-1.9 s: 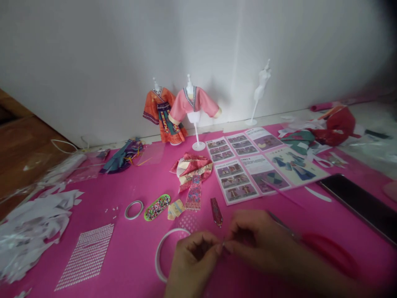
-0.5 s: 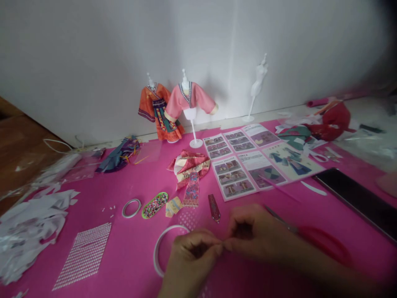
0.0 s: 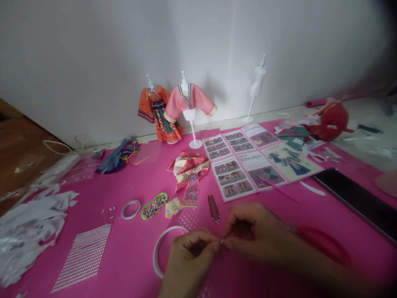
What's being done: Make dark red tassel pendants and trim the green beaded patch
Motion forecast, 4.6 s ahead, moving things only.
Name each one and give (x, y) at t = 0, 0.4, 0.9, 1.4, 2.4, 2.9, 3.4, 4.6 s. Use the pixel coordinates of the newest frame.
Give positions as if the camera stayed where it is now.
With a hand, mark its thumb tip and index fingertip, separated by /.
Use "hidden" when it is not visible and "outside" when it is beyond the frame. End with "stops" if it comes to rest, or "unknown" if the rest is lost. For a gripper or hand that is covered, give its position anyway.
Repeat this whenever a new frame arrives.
dark red fabric pendant strip: (221, 246) (220, 243) (222, 242) (222, 239) (220, 234) (230, 254) hidden (232, 257)
left hand: (218, 243)/(223, 252) (216, 241)/(220, 247) (217, 242)/(224, 247) (219, 242)/(219, 246) (217, 254)/(214, 246) unknown
right hand: (224, 243)/(224, 241) (226, 240)/(225, 250) (229, 238)/(232, 249) (228, 225)/(230, 228) (236, 224)/(235, 230) (228, 261)/(238, 253) (235, 283)/(233, 296) outside

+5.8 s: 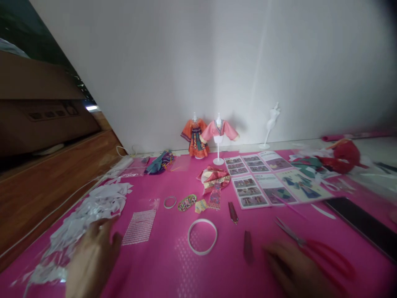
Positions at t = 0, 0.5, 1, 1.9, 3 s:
green oval bead tray: (187, 203) (187, 203) (188, 201) (232, 242) (222, 229)
left hand: (121, 233)/(125, 220) (198, 241)/(198, 251) (187, 203)/(189, 199) (222, 245)/(234, 241) (243, 260)/(247, 257)

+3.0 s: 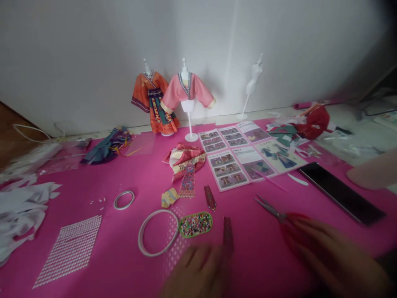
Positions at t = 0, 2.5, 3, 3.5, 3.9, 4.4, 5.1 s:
green oval bead tray: (195, 224) (195, 224) (195, 224) (195, 224) (204, 225) (213, 233) (211, 231)
red-handled scissors: (290, 223) (242, 240) (227, 241) (251, 220) (279, 235) (274, 237) (270, 239)
right hand: (297, 248)/(288, 225) (254, 243)/(230, 238) (230, 241)/(216, 234) (259, 227)/(242, 213) (276, 244)/(264, 225) (272, 245)/(260, 229) (272, 248)/(254, 233)

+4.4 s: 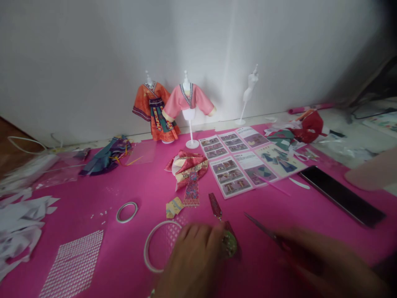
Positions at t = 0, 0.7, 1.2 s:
green oval bead tray: (223, 243) (221, 241) (217, 238)
red-handled scissors: (284, 244) (281, 247) (274, 246)
right hand: (283, 253)/(269, 236) (283, 256)/(264, 241) (279, 256)/(259, 243)

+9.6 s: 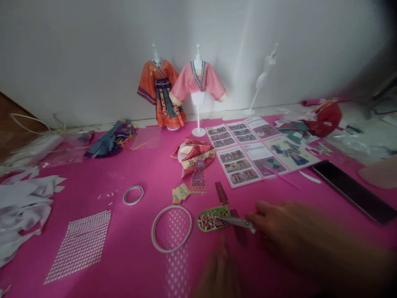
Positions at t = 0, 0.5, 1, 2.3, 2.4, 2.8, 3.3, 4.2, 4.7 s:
green oval bead tray: (214, 219) (214, 219) (213, 216) (212, 210) stops
red-handled scissors: (258, 229) (279, 239) (302, 248) (300, 260) (299, 259) (295, 258) (297, 258) (271, 232) (258, 220)

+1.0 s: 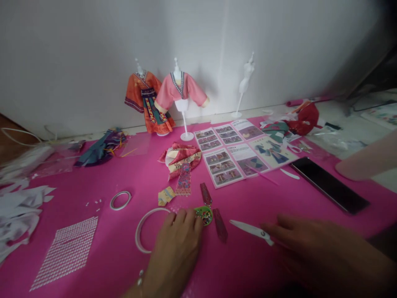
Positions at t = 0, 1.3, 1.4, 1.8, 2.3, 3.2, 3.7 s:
red-handled scissors: (276, 242) (274, 253) (273, 252) (270, 252) (271, 251) (249, 228) (239, 218)
left hand: (186, 230)/(194, 231) (225, 262)/(227, 252) (225, 262)/(227, 250) (226, 263)/(227, 248) (226, 263)/(228, 246) (227, 260)/(228, 247) (223, 265)/(224, 253)
right hand: (285, 244)/(269, 245) (291, 255)/(272, 259) (291, 254)/(271, 259) (286, 251)/(267, 257) (291, 254)/(269, 258) unknown

